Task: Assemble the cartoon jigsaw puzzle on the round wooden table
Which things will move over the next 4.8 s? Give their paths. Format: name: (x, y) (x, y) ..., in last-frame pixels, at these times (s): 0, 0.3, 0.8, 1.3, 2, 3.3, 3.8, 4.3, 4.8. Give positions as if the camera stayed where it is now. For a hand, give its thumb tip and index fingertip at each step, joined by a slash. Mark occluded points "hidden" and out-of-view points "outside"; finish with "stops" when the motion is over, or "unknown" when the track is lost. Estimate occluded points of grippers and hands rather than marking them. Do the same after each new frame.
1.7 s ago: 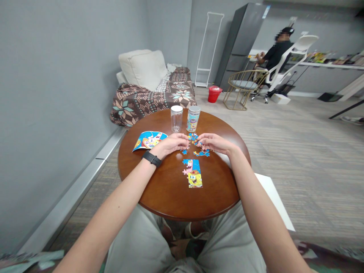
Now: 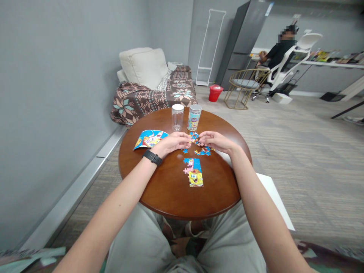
left hand: (192, 142)/(191, 140) (193, 141)/(192, 140) (193, 143)/(192, 139) (193, 144)/(190, 140) (192, 145)/(190, 139) (181, 142)/(182, 142) (181, 144)/(181, 145) (185, 143)/(184, 145) (189, 143)/(186, 141)
right hand: (201, 142)/(199, 138) (201, 143)/(201, 139) (202, 144)/(199, 138) (200, 141)/(199, 139) (200, 142)/(199, 139) (213, 136)/(213, 132) (209, 138)/(207, 136) (204, 139)/(203, 138) (206, 138)/(205, 140)

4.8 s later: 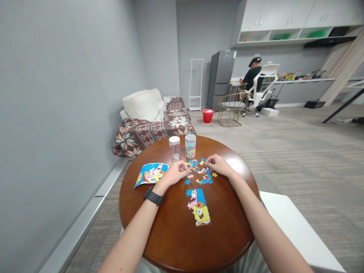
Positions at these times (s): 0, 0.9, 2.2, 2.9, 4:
left hand: (190, 173)/(187, 171) (192, 165)/(189, 167) (192, 169)/(187, 166) stops

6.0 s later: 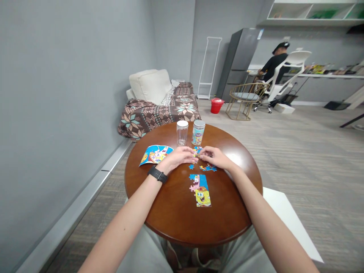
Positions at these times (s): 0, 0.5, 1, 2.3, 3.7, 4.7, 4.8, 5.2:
right hand: (200, 156)/(199, 157) (196, 155)/(195, 150) (197, 154)/(197, 152) (198, 154)/(200, 152) (198, 157)/(200, 153) (198, 156)/(198, 153) (198, 155)/(198, 152) (199, 157)/(198, 150)

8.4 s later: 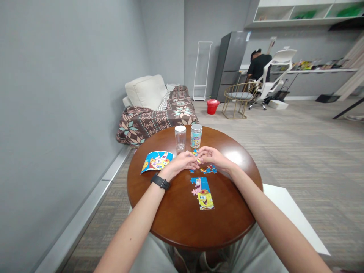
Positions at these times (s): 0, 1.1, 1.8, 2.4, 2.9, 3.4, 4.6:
pink and yellow puzzle piece: (198, 161) (199, 159) (185, 187) (185, 191) stops
left hand: (200, 158)/(196, 160) (201, 163)/(198, 160) (187, 189)/(188, 190) (185, 192)/(185, 193) (186, 192)/(187, 189) (186, 193)/(186, 192) (183, 193)/(189, 189)
right hand: (199, 161)/(198, 154) (199, 153)/(200, 154) (215, 145)/(212, 148) (217, 175)/(212, 170) (217, 176)/(213, 172) (216, 177)/(216, 176) (216, 177)/(214, 176)

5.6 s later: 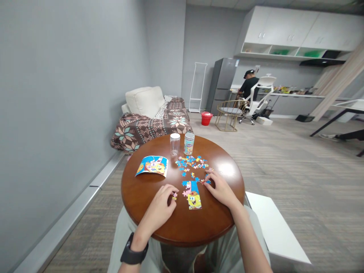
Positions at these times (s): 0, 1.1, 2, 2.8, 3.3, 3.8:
pink and yellow puzzle piece: (175, 196) (178, 196) (179, 198) (181, 200) (185, 200) (185, 204)
left hand: (172, 199)/(179, 195) (177, 197)/(180, 197) (178, 200)/(180, 197) (178, 199)/(179, 200) (178, 198)/(182, 198) (182, 201)/(182, 203)

